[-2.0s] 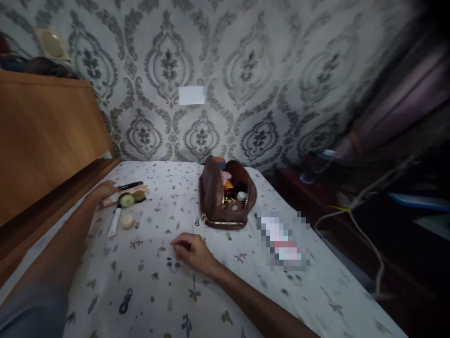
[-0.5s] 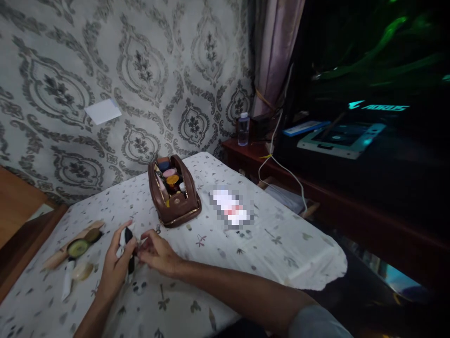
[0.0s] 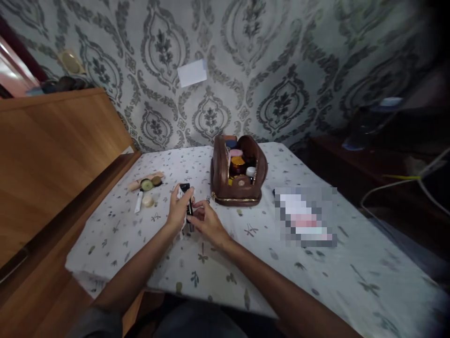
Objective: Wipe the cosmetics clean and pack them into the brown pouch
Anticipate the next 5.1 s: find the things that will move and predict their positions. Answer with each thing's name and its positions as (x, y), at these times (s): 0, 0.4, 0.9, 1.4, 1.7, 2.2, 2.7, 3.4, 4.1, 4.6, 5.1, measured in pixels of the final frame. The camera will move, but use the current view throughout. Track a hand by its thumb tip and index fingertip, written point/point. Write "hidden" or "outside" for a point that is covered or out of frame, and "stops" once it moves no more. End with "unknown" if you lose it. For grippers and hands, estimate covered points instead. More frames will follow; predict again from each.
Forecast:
black cosmetic tube: (188, 204) (190, 201) (199, 196) (196, 192) (187, 206) (178, 211) (176, 212) (184, 214) (176, 211) (185, 215) (188, 212)
crumpled white wipe: (180, 193) (182, 210) (198, 196) (198, 202) (180, 206) (194, 221) (186, 218) (172, 212) (188, 222) (183, 220) (174, 208)
left hand: (195, 185)/(188, 187) (175, 184)/(181, 184) (194, 198)/(201, 190) (194, 201)/(198, 195) (179, 203)/(182, 199) (191, 219)/(196, 213) (178, 217)/(187, 214) (165, 216)/(173, 207) (182, 223)/(189, 214) (179, 219)/(187, 212) (175, 206)/(179, 201)
right hand: (187, 217)/(192, 209) (188, 209)/(191, 214) (197, 201)/(199, 206) (190, 207)/(189, 205) (197, 219)/(191, 207) (199, 222)/(198, 223) (195, 222)/(197, 223) (195, 220)/(195, 223) (195, 221)/(196, 224) (196, 220)/(198, 222) (197, 219)/(197, 218)

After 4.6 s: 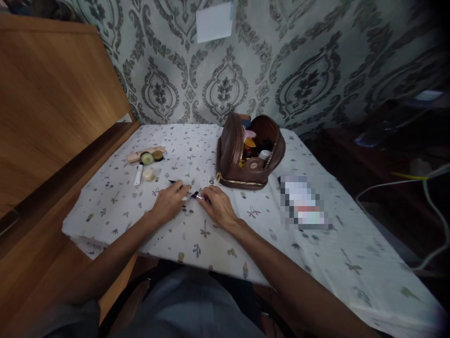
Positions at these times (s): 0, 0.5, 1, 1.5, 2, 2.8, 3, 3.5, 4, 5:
black cosmetic tube: (188, 192) (192, 189) (186, 184) (191, 187) (190, 181) (196, 181) (200, 184) (194, 178) (193, 170) (199, 170)
crumpled white wipe: (186, 196) (177, 184) (197, 197) (173, 183) (199, 191) (198, 187) (191, 186) (200, 188) (198, 188) (193, 186)
left hand: (183, 195)/(190, 189) (178, 182)/(182, 178) (193, 198)/(200, 190) (174, 180)/(178, 175) (193, 197)/(202, 186) (194, 189)/(200, 180) (189, 186)/(195, 176) (197, 188)/(201, 181) unknown
right hand: (200, 198)/(201, 200) (201, 196)/(201, 196) (203, 197)/(202, 198) (202, 194)/(202, 195) (204, 193)/(202, 195) (204, 192)/(204, 186) (205, 191)/(205, 191) (206, 189)/(208, 194) (204, 188)/(204, 191) (195, 192)/(193, 201)

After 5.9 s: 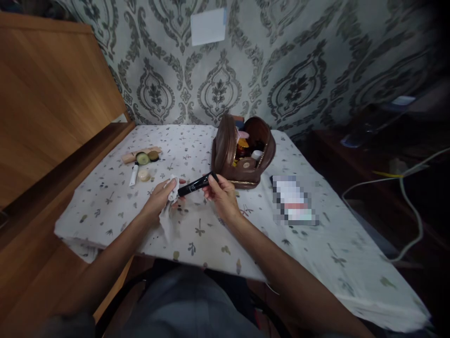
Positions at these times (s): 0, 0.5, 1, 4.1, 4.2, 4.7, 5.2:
black cosmetic tube: (195, 185) (195, 183) (197, 179) (269, 126) (259, 133) (255, 131) (249, 129)
crumpled white wipe: (171, 196) (171, 201) (166, 203) (200, 186) stops
left hand: (179, 177)/(184, 182) (177, 179)/(171, 197) (175, 184)/(166, 188) (208, 177)/(199, 181) (208, 178)/(199, 181) (210, 179)/(203, 181) (210, 178)/(205, 181)
right hand: (208, 176)/(205, 178) (210, 175)/(205, 175) (211, 177)/(205, 178) (264, 128)/(263, 135) (257, 135)/(256, 139) (251, 136)/(255, 139) (248, 138)/(257, 143)

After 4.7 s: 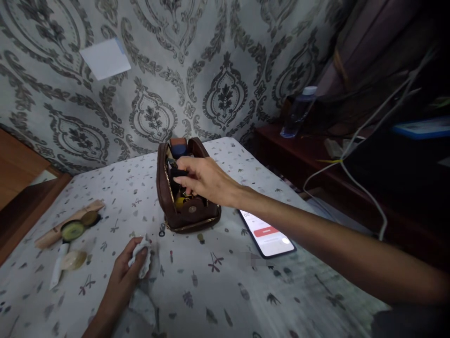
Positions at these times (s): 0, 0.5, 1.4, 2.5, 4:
crumpled white wipe: (143, 257) (142, 259) (144, 259) (139, 268) (141, 201)
left hand: (150, 245)/(148, 245) (149, 245)/(150, 244) (151, 249)/(152, 244) (146, 252)/(150, 251) (144, 205)/(153, 191)
right hand: (176, 179)/(181, 181) (175, 180)/(184, 186) (166, 174)/(177, 186) (166, 173)/(168, 178) unknown

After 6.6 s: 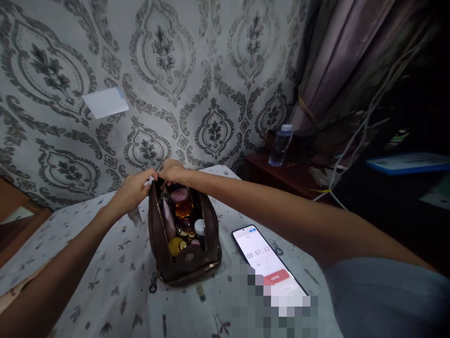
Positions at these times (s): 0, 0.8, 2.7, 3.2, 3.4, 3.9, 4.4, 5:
crumpled white wipe: (148, 182) (146, 183) (145, 186) (146, 185) (146, 186) (137, 197) (97, 273) (97, 312)
left hand: (149, 185)/(157, 182) (148, 186)/(156, 182) (149, 191)/(153, 181) (149, 191)/(156, 179) (148, 192)/(155, 179) (143, 200)/(145, 188) (100, 277)/(109, 262) (92, 314)/(97, 307)
right hand: (157, 177)/(162, 181) (160, 183)/(156, 174) (164, 188)/(162, 184) unknown

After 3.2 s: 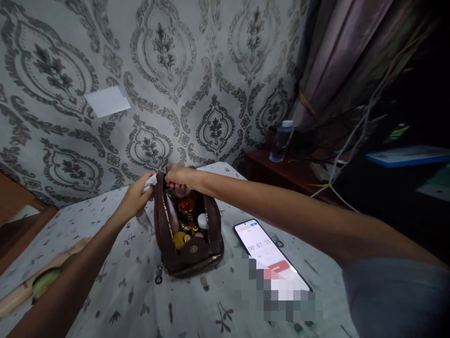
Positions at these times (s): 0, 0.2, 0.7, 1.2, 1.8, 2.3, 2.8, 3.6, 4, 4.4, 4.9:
crumpled white wipe: (150, 182) (150, 183) (141, 193) (105, 266) (107, 302) (9, 323) outside outside outside outside (114, 337)
white tube with black cap: hidden hidden hidden outside outside (50, 319) (82, 298) (118, 329) (117, 328) (133, 299) (131, 311)
left hand: (153, 187)/(159, 176) (152, 188)/(158, 176) (148, 196)/(149, 185) (109, 269)/(117, 256) (103, 304)/(106, 298) (23, 326)/(13, 335) (67, 326)/(76, 310) (82, 310)/(91, 319) (66, 314)/(91, 319) outside outside/(124, 321)

